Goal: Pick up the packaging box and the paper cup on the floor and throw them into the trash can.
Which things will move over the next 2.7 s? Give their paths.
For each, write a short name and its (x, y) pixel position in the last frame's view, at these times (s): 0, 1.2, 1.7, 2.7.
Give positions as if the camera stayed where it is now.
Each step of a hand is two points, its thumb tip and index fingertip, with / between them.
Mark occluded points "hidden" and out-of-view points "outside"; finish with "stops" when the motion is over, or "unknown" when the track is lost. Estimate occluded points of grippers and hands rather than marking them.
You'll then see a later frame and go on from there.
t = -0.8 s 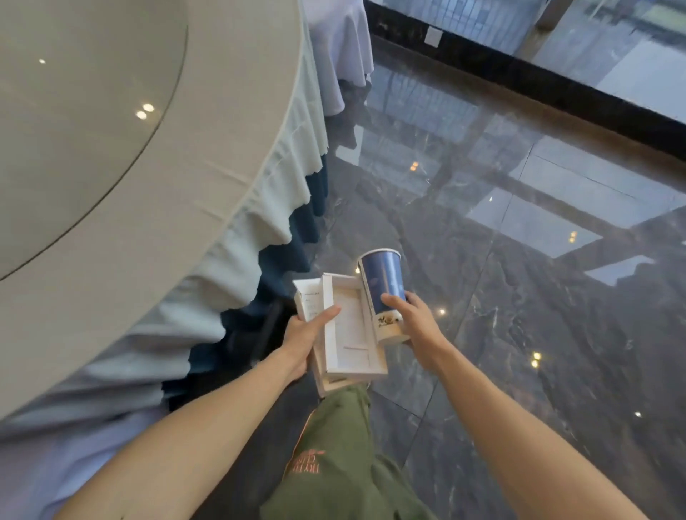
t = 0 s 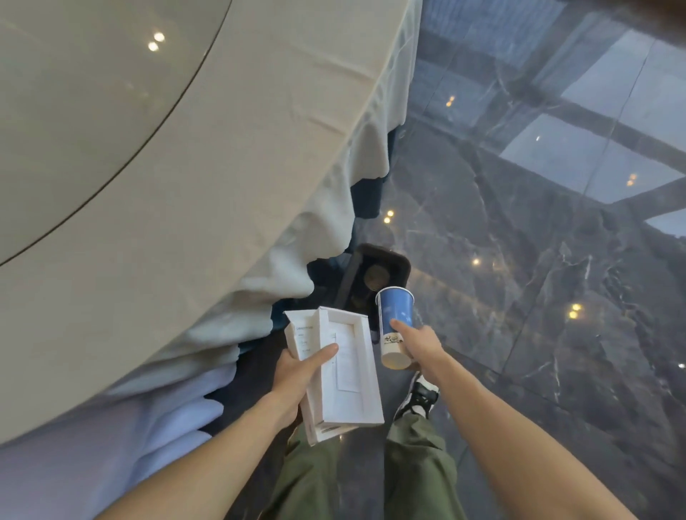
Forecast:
blue and white paper cup: (396, 327) (364, 300) hidden hidden
white inner packaging tray: (348, 367) (337, 347) (377, 314) hidden
white power bank packaging box: (313, 375) (305, 356) (315, 351) (372, 306)
left hand: (338, 349)/(320, 343) (326, 328)/(310, 327) (305, 325)/(295, 335) (336, 319)/(334, 321)
right hand: (390, 322)/(401, 335) (352, 341)/(348, 351) (385, 314)/(393, 321) (381, 319)/(383, 324)

